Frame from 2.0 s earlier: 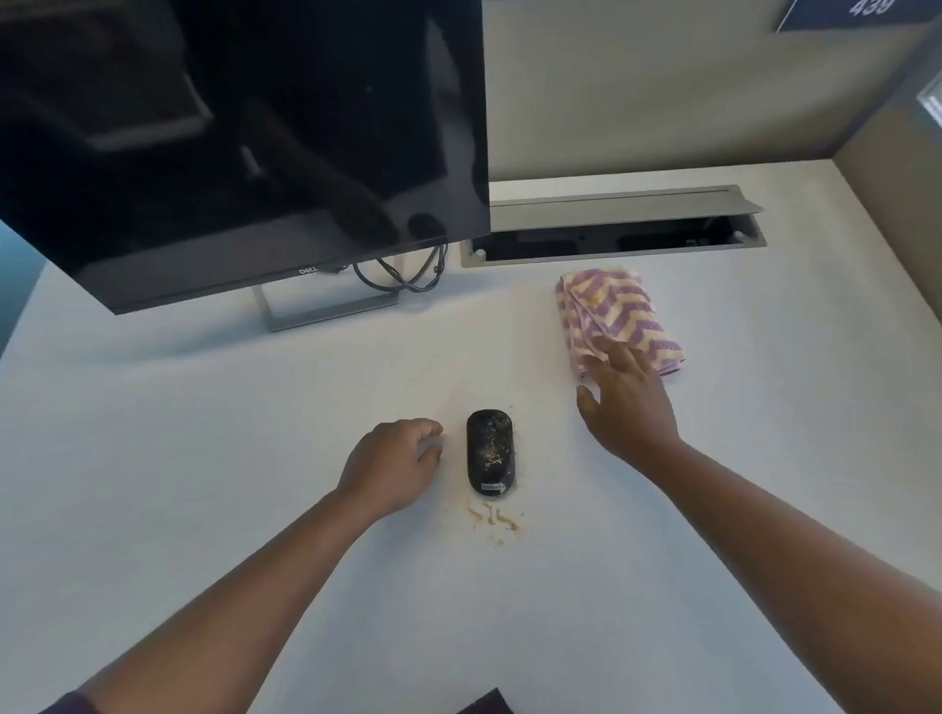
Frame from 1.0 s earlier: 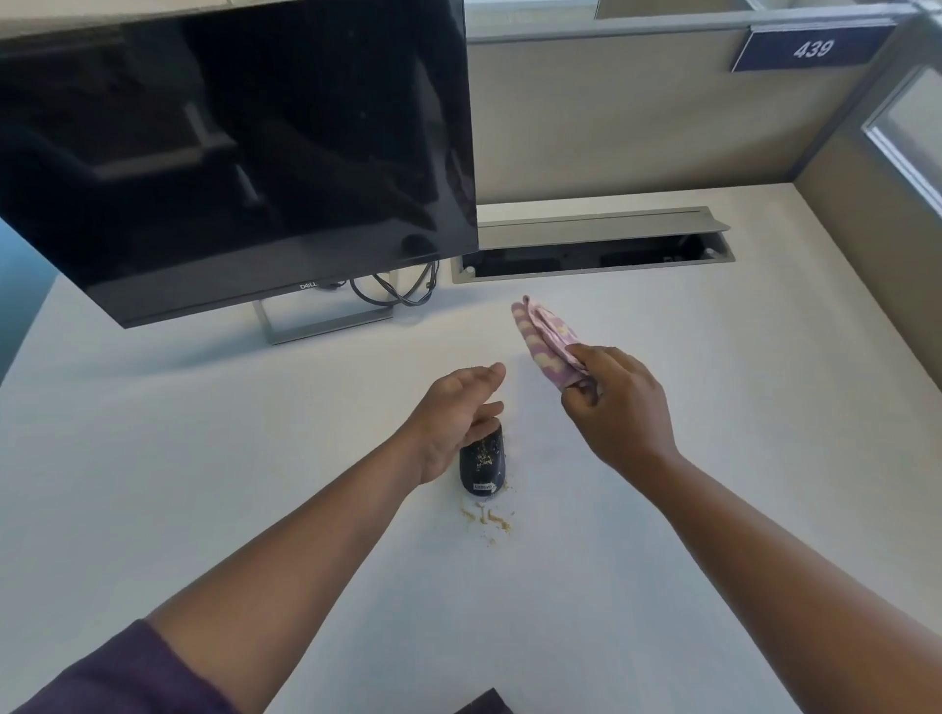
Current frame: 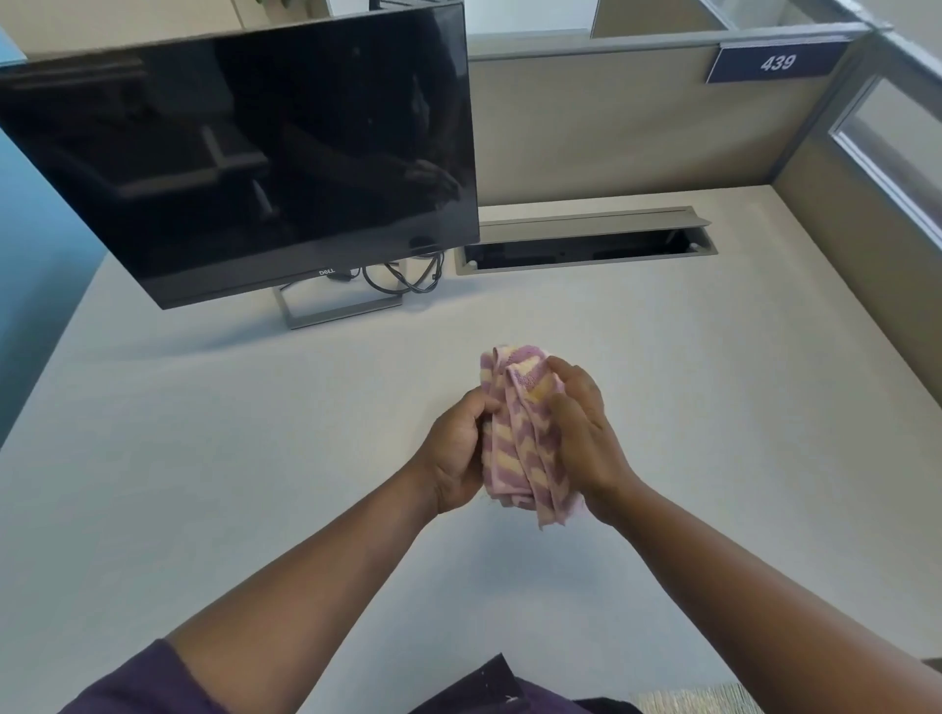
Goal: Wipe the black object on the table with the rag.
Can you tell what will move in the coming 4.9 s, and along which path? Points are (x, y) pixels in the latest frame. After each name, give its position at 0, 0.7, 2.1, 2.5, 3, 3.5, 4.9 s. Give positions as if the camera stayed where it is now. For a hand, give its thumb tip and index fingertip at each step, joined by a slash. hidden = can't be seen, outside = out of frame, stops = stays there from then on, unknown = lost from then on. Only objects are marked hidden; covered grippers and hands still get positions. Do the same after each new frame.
purple and cream zigzag rag: (524, 433) (536, 479) (548, 463) (535, 466) (535, 470) (543, 472) (531, 474)
left hand: (501, 406)/(535, 404) (496, 421)/(523, 430) (483, 456)/(469, 364) (483, 455)/(471, 371) (483, 455)/(472, 376) (482, 455)/(473, 389) (488, 445)/(478, 393)
right hand: (553, 389)/(547, 355) (549, 425)/(554, 409) (520, 419)/(516, 400) (507, 421)/(495, 405) (510, 423)/(489, 411) (514, 418)/(493, 417) (502, 447)/(479, 423)

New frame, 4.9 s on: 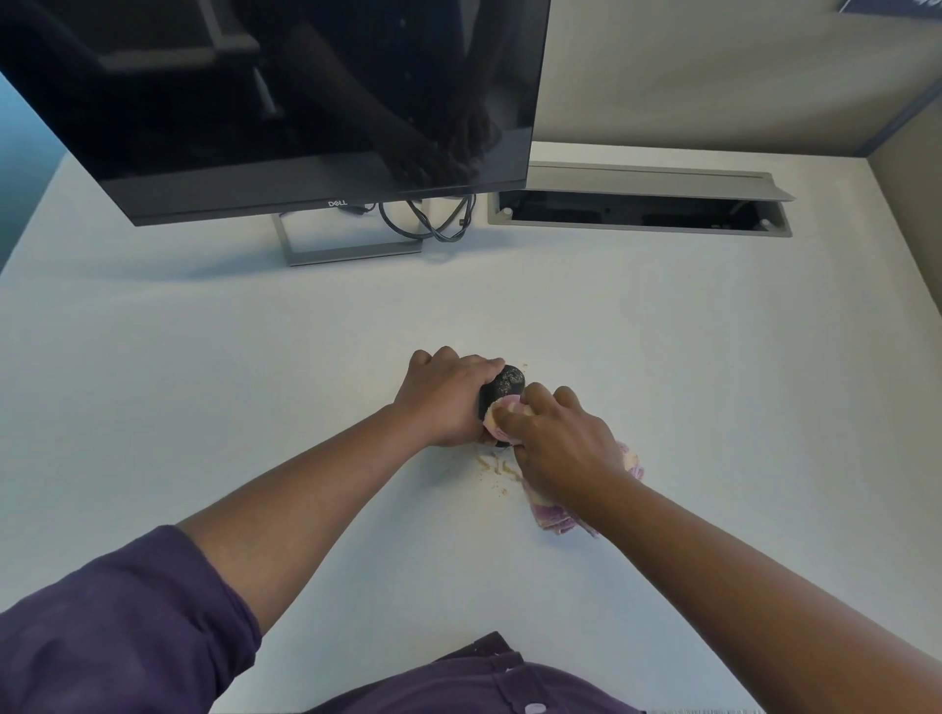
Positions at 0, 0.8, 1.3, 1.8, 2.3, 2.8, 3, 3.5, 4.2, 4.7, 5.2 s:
purple and cream zigzag rag: (553, 474) (608, 488) (583, 466) (505, 458) (432, 432) (464, 366) (470, 383) (458, 406) (451, 410) stops
left hand: (508, 435)/(500, 371) (500, 444)/(499, 368) (507, 406)/(495, 356) (502, 393)/(508, 396) (454, 410)/(470, 380) (448, 387)/(462, 349) (451, 402)/(484, 350) (459, 420)/(479, 399) (451, 436)/(505, 411) (457, 430)/(504, 395) (455, 426)/(499, 391)
right hand: (523, 438)/(499, 407) (564, 452)/(537, 430) (543, 404)/(541, 407) (510, 390)/(490, 396) (450, 410)/(435, 395) (484, 424)/(525, 401) (481, 427)/(523, 410) (480, 434)/(527, 419) (507, 431)/(532, 412) (496, 436)/(530, 409) (490, 430)/(529, 408)

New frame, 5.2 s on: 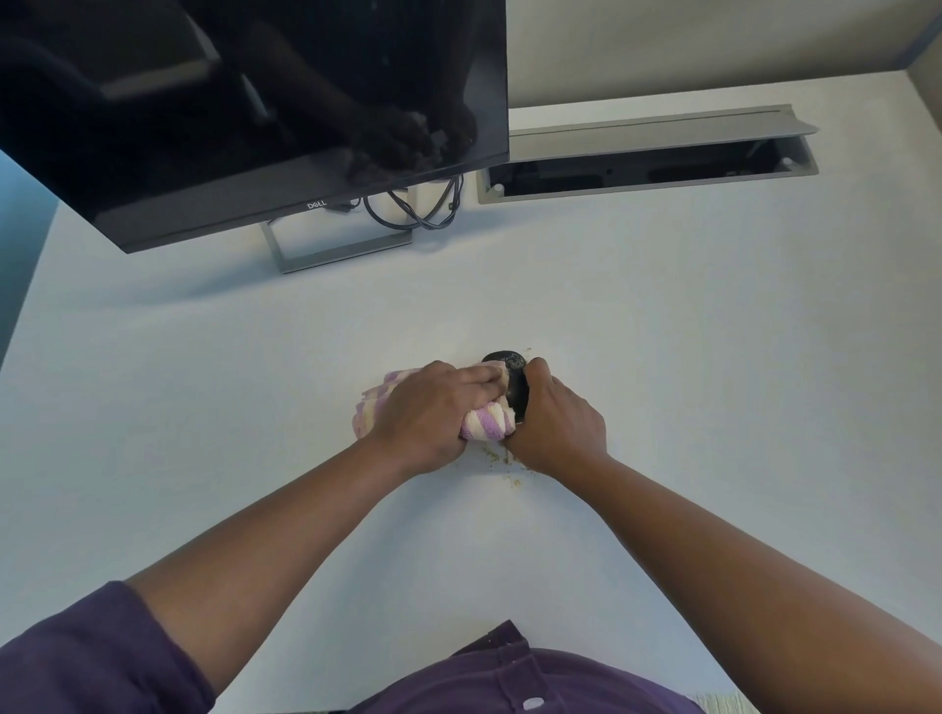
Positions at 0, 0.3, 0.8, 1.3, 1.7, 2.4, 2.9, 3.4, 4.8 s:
purple and cream zigzag rag: (447, 403) (448, 404) (456, 398) (459, 393) (462, 391) (472, 383) (476, 377) (476, 377) (471, 388)
left hand: (458, 420)/(501, 380) (461, 425)/(503, 387) (477, 421)/(507, 374) (477, 411)/(509, 376) (478, 409)/(516, 388) (498, 400)/(523, 388) (496, 391)/(528, 379) (491, 385)/(527, 370) (491, 386)/(525, 369)

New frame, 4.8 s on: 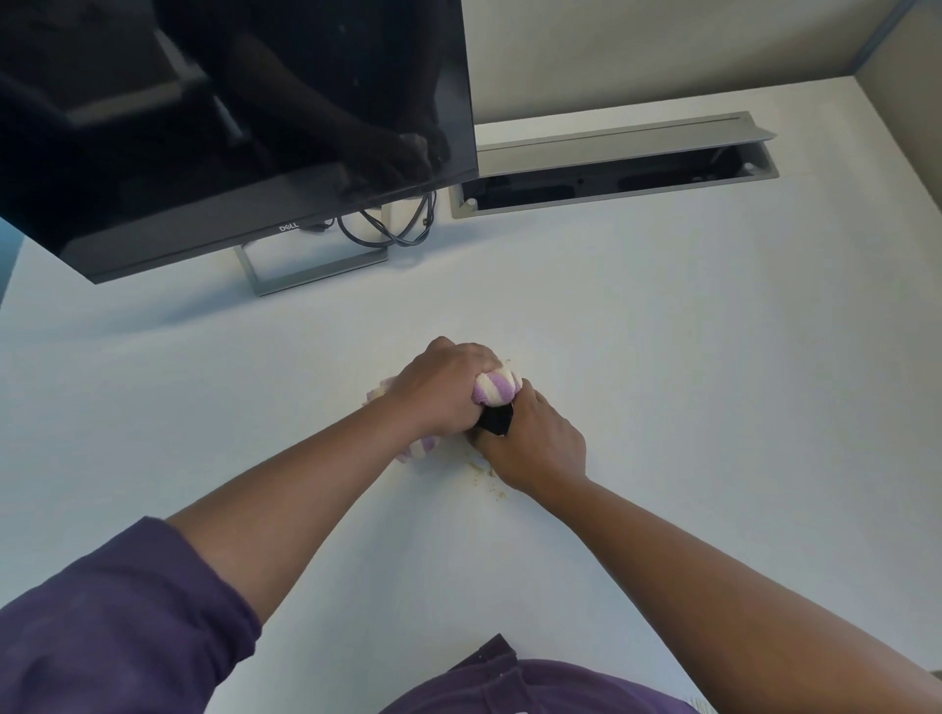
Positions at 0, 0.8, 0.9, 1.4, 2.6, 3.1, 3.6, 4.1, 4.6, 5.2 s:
purple and cream zigzag rag: (452, 403) (453, 407) (445, 411) (426, 435) (452, 392) (441, 421) (416, 453) (502, 457) (569, 497) (575, 465)
left hand: (471, 400)/(505, 381) (475, 411)/(506, 389) (471, 415)/(503, 388) (449, 415)/(448, 411) (470, 409)/(504, 371) (465, 435)/(499, 430) (448, 427)/(460, 410) (491, 390)/(517, 399) (569, 438)/(551, 437) (486, 391)/(466, 353)
right hand: (474, 422)/(503, 408) (478, 426)/(505, 411) (478, 425)/(508, 415) (469, 420)/(510, 412) (473, 424)/(500, 408) (485, 437)/(517, 415) (468, 440)/(519, 412) (575, 388)/(495, 405) (587, 429)/(547, 444) (545, 434)/(558, 398)

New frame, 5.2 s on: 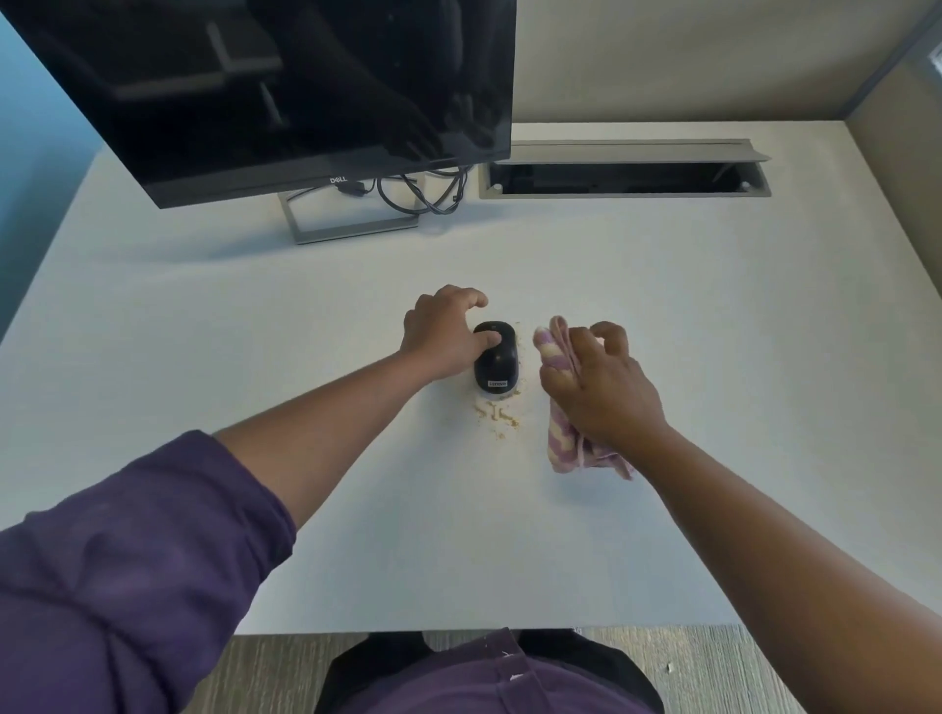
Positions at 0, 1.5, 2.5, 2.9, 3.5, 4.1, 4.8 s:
purple and cream zigzag rag: (571, 403) (554, 398) (550, 372) (543, 356) (553, 339) (505, 339) (531, 350)
left hand: (499, 337)/(483, 304) (501, 347)/(461, 299) (506, 344)/(469, 327) (504, 347)/(462, 343) (501, 346)/(471, 338) (495, 350)/(438, 310) (498, 351)/(440, 309)
right hand: (549, 371)/(562, 346) (536, 409)/(511, 392) (546, 347)/(519, 334) (538, 339)/(511, 326) (538, 300)/(532, 294) (479, 302)/(475, 296) (520, 310)/(523, 309)

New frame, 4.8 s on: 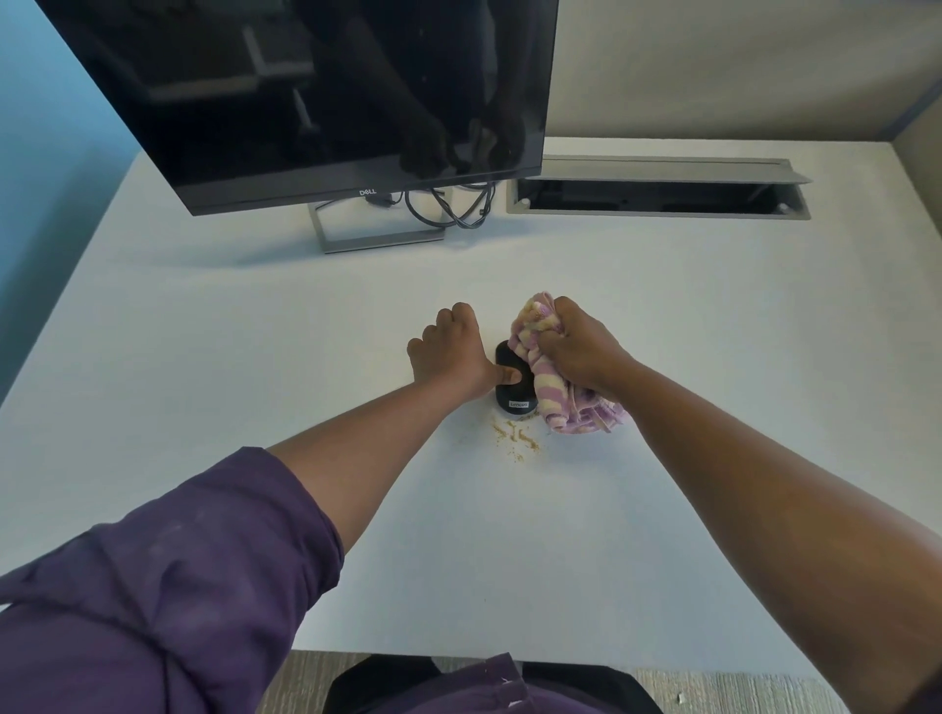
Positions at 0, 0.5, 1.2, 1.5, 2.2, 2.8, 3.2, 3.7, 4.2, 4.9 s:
purple and cream zigzag rag: (555, 372) (570, 405) (590, 398) (558, 402) (537, 442) (576, 452) (606, 397) (580, 395) (560, 395) (557, 350)
left hand: (520, 371)/(463, 326) (522, 371)/(465, 333) (526, 353)/(491, 325) (504, 355)/(492, 334) (525, 356)/(488, 329) (525, 358)/(489, 327) (523, 357)/(490, 334) (524, 378)/(500, 350) (522, 376)/(494, 352) (520, 375)/(479, 319)
right hand: (545, 331)/(548, 330) (550, 362)/(554, 366) (578, 350)/(575, 345) (535, 370)/(542, 355) (514, 425)/(507, 408) (549, 430)/(547, 416) (599, 367)/(580, 353) (583, 360)/(571, 356) (558, 363)/(544, 355) (548, 313)/(542, 317)

